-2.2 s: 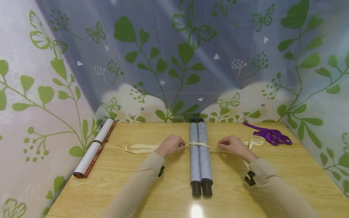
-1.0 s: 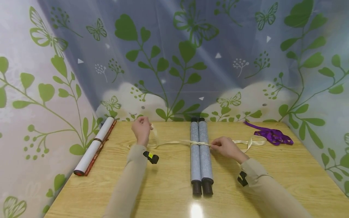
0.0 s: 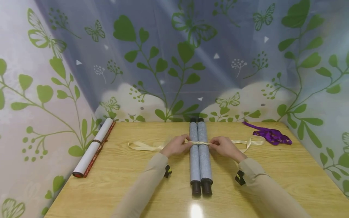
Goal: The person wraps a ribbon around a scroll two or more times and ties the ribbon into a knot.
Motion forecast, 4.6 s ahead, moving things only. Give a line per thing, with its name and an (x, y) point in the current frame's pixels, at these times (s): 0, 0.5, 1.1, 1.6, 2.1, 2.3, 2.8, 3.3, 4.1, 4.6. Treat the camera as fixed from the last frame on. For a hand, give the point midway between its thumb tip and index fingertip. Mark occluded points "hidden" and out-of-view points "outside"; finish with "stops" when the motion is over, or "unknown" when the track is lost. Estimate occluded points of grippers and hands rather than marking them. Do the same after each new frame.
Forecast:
left hand: (191, 141) (186, 143) (172, 132) (182, 125) (184, 126) (185, 127) (185, 127) (187, 130) (190, 132) (184, 131)
right hand: (208, 144) (210, 143) (226, 140) (237, 127) (242, 113) (229, 110) (197, 103) (191, 117) (185, 122) (190, 122)

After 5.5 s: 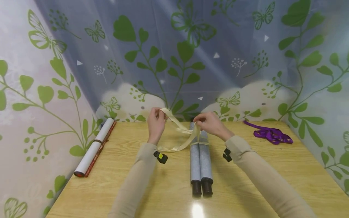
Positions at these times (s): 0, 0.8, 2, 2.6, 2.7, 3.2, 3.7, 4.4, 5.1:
cream ribbon: (193, 137) (192, 138) (195, 145) (196, 145) (196, 145) (192, 145) (196, 145) stops
left hand: (163, 110) (186, 125) (196, 128) (194, 121) stops
right hand: (194, 121) (194, 120) (194, 119) (193, 121) (193, 122) (192, 153) (202, 134) unknown

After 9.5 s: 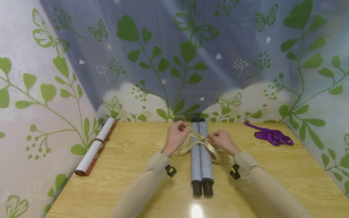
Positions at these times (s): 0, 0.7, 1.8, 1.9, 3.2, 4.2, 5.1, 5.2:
left hand: (188, 127) (180, 134) (173, 140) (173, 140) (171, 143) (183, 133) (200, 140) (200, 141)
right hand: (207, 135) (215, 132) (225, 138) (226, 139) (229, 141) (219, 133) (208, 143) (208, 143)

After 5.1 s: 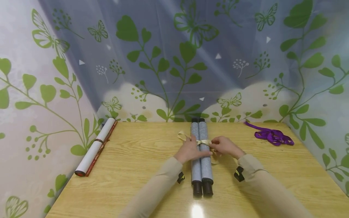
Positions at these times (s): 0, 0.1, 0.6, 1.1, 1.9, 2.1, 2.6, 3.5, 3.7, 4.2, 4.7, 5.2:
blue-gray double scroll with black ends: (201, 156) (201, 156) (200, 156) (194, 156) (180, 156) (176, 156) (161, 155) (142, 154) (138, 154) (125, 154) (116, 154) (113, 153)
cream ribbon: (201, 142) (201, 142) (201, 142) (196, 142) (184, 142) (180, 143) (165, 142) (148, 142) (144, 142) (132, 143) (125, 143) (122, 143)
left hand: (200, 140) (200, 141) (199, 142) (193, 142) (180, 145) (176, 145) (163, 146) (144, 146) (139, 145) (129, 149) (121, 148) (118, 148)
right hand: (208, 143) (208, 143) (206, 144) (201, 144) (197, 141) (199, 141) (206, 140) (212, 139) (214, 139) (215, 139) (218, 138) (233, 136)

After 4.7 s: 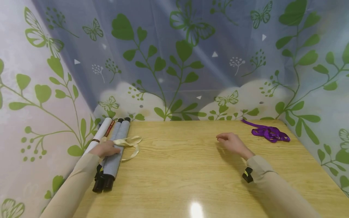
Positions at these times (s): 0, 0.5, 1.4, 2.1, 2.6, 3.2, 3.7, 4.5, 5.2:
cream ribbon: (122, 142) (119, 143) (110, 144) (114, 142) stops
purple ribbon: (270, 133) (270, 133) (270, 132) (250, 136) (227, 141) (228, 142) (220, 144) (198, 152) (197, 154)
left hand: (119, 148) (116, 148) (136, 141) (160, 137) (188, 137) (188, 137) (184, 147) (158, 151) (139, 152)
right hand: (216, 136) (230, 134) (247, 139) (221, 132) (199, 137) (199, 141) (202, 156) (231, 151) (254, 150)

